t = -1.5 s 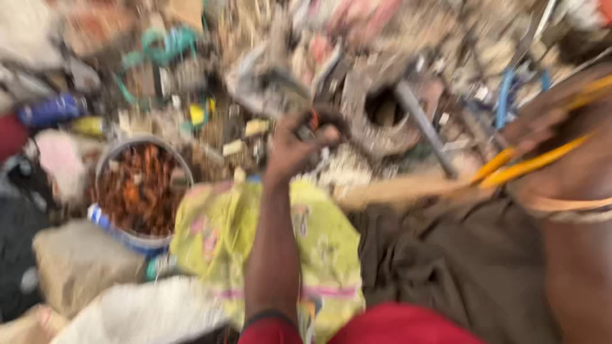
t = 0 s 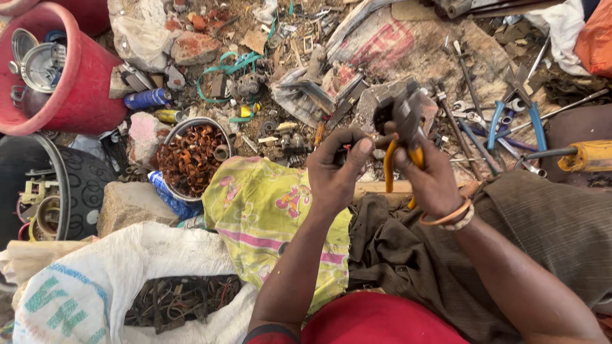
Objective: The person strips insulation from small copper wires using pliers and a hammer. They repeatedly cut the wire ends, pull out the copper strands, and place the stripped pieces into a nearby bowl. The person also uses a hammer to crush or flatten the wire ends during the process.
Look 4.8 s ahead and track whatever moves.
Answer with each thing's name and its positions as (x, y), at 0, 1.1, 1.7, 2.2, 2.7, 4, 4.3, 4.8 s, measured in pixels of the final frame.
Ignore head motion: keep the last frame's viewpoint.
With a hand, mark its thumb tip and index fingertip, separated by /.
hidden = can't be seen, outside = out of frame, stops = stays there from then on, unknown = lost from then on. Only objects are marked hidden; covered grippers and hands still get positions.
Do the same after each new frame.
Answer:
yellow-handled pliers: (404, 143) (384, 165) (377, 194) stops
small cylindrical metal part with copper wire: (344, 156) hidden (340, 160) (367, 171) (366, 175) (371, 185) stops
left hand: (365, 144)/(366, 139) (196, 151)/(189, 134) (330, 163)/(335, 154) (350, 172)/(348, 161) (348, 176)/(346, 165) (351, 190)/(351, 176) (350, 191)/(348, 180) (339, 184)/(341, 175)
right hand: (397, 153)/(392, 130) (390, 151)/(390, 150) (367, 153)/(353, 137) (357, 180)/(369, 155) (362, 178)/(369, 159) (361, 187)/(373, 169) (363, 190)/(374, 169) (360, 192)/(368, 170)

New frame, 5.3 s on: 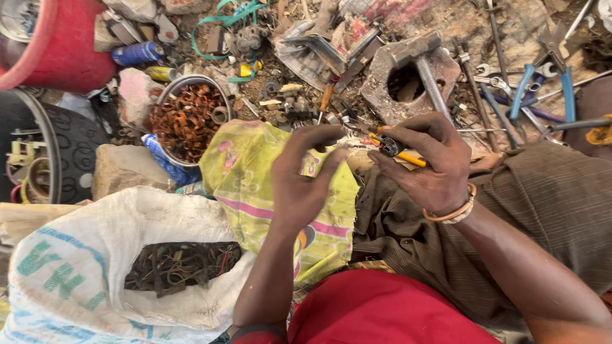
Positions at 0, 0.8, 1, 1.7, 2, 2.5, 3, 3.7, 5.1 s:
small cylindrical metal part with copper wire: (388, 147) (371, 159) (371, 157) (380, 159) (378, 161) (380, 161) (379, 166) (371, 166) (372, 155)
left hand: (341, 155)/(333, 137) (352, 142)/(346, 136) (354, 133)/(346, 128) (357, 158)/(354, 143) (360, 155)/(365, 146) (364, 158)/(363, 144) (329, 137)/(325, 124) (358, 159)/(349, 150) (352, 167)/(348, 146)
right hand: (374, 154)/(387, 126) (364, 164)/(375, 143) (365, 164)/(379, 141) (367, 167)/(386, 149) (366, 171)/(383, 146) (371, 166)/(381, 147) (392, 156)/(384, 153) (367, 178)/(374, 153) (373, 168)/(375, 140)

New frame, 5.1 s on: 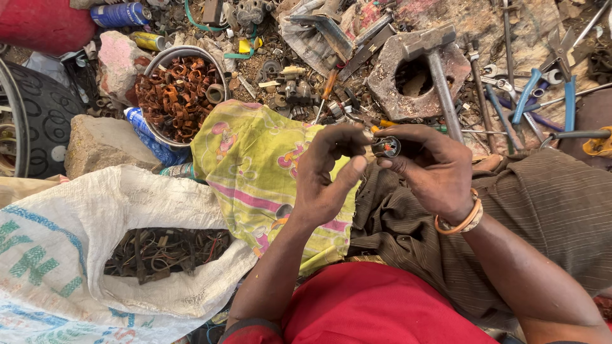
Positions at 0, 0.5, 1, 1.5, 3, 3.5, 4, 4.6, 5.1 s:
metal-handled hammer: (440, 77) (440, 77) (440, 77) (440, 77) (440, 77) (440, 77) (440, 77) (439, 74) (408, 60)
small cylindrical metal part with copper wire: (386, 147) (384, 128) (374, 114) (369, 125) (349, 48) (372, 53) (376, 60) (375, 84) (374, 85)
left hand: (364, 159)/(363, 137) (374, 138)/(376, 110) (369, 132)/(366, 118) (369, 140)/(363, 113) (354, 54)/(343, 47) (380, 65)/(372, 50) (388, 77)/(385, 51) (374, 93)/(372, 79) (375, 92)/(369, 81)
right hand: (384, 161)/(388, 131) (381, 148)/(385, 113) (378, 134)/(385, 106) (386, 132)/(378, 109) (384, 83)/(391, 80) (529, 45)/(543, 35) outside (436, 93)/(449, 70) (408, 88)/(429, 52)

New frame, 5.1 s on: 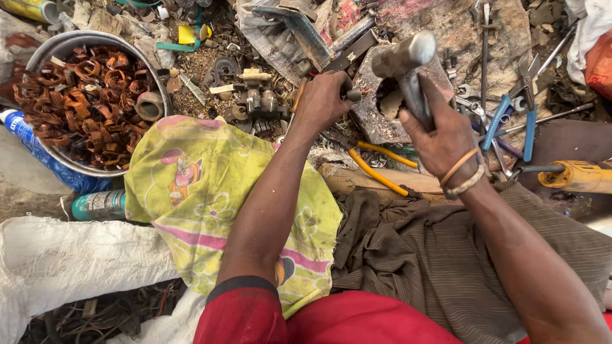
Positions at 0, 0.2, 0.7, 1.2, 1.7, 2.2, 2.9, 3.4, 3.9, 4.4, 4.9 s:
metal-handled hammer: (414, 94) (388, 110) (391, 106) (403, 109) (421, 90) (422, 97) (419, 92) (402, 98) (393, 98) (390, 94) (438, 87)
small cylindrical metal part with copper wire: (352, 96) (351, 94) (348, 97) (345, 102) (360, 88) (373, 86) (340, 98) (350, 100) (347, 97) (342, 97) (370, 79)
left hand: (353, 105)/(346, 90) (354, 105)/(346, 90) (350, 106)/(342, 89) (348, 111)/(339, 95) (362, 101)/(357, 82) (377, 102)/(380, 73) (340, 111)/(341, 96) (343, 107)/(342, 94) (339, 108)/(338, 96) (340, 105)/(339, 91) (376, 95)/(371, 68)
right hand: (401, 117)/(425, 78) (386, 133)/(398, 91) (388, 131)/(403, 96) (394, 130)/(412, 91) (408, 105)/(422, 75) (416, 91)/(407, 91) (408, 112)/(410, 116) (394, 128)/(407, 109) (389, 132)/(401, 113) (390, 125)/(402, 107) (428, 105)/(432, 117)

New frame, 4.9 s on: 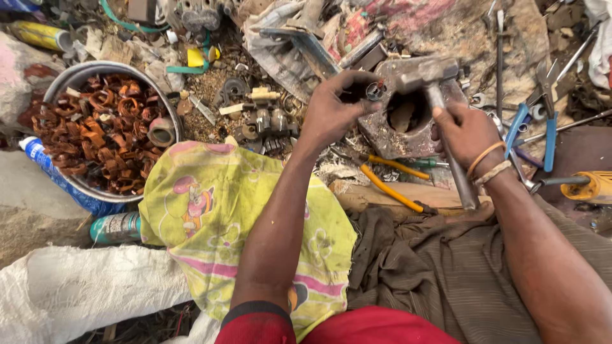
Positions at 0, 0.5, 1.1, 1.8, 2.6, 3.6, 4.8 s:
yellow-handled pliers: (381, 170) (375, 162) (414, 142) (417, 108) (422, 103) (394, 146) (404, 137)
small cylindrical metal part with copper wire: (374, 92) (362, 66) (330, 71) (356, 87) (367, 93) (357, 107) (361, 96)
left hand: (380, 107)/(374, 80) (365, 76)/(365, 60) (313, 53)/(337, 65) (345, 61)/(366, 88) (356, 68)/(372, 92) (352, 76)/(374, 104) (348, 66)/(369, 94)
right hand: (434, 115)/(439, 125) (372, 181)/(370, 156) (411, 163)/(404, 142) (411, 122)/(406, 82) (420, 109)/(411, 83) (383, 151)/(388, 168) (391, 145)/(395, 136)

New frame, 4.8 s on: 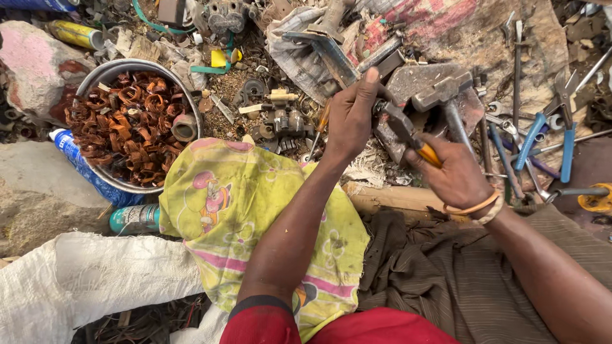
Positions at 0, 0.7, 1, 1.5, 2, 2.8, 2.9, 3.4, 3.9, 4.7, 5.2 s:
yellow-handled pliers: (421, 146) (433, 124) (414, 141) (406, 165) (398, 177) (463, 265) (474, 290) (475, 343) (405, 173) (391, 172) (391, 172)
metal-handled hammer: (453, 118) (453, 118) (453, 118) (453, 118) (453, 118) (453, 118) (453, 118) (453, 118) (453, 118) (453, 118) (384, 206)
small cylindrical metal part with copper wire: (380, 104) (382, 113) (375, 106) (377, 117) (375, 121) (381, 271) (391, 313) outside (272, 86) (299, 72) (299, 62)
left hand: (368, 74)/(388, 103) (372, 86)/(388, 104) (366, 83)/(380, 99) (371, 85)/(402, 107) (371, 79)/(397, 110) (372, 278)/(356, 263) (386, 321)/(365, 305) outside (297, 83)/(277, 90) (313, 68)/(296, 56) (311, 63)/(297, 60)
right hand: (407, 153)/(412, 145) (439, 130)/(430, 102) (410, 146)/(413, 124) (398, 161)/(396, 183) (399, 176)/(389, 194) (478, 266)/(460, 231) (497, 291)/(471, 254) (488, 328)/(458, 290) (395, 190)/(384, 164) (373, 97)/(368, 91) (423, 108)/(424, 101)

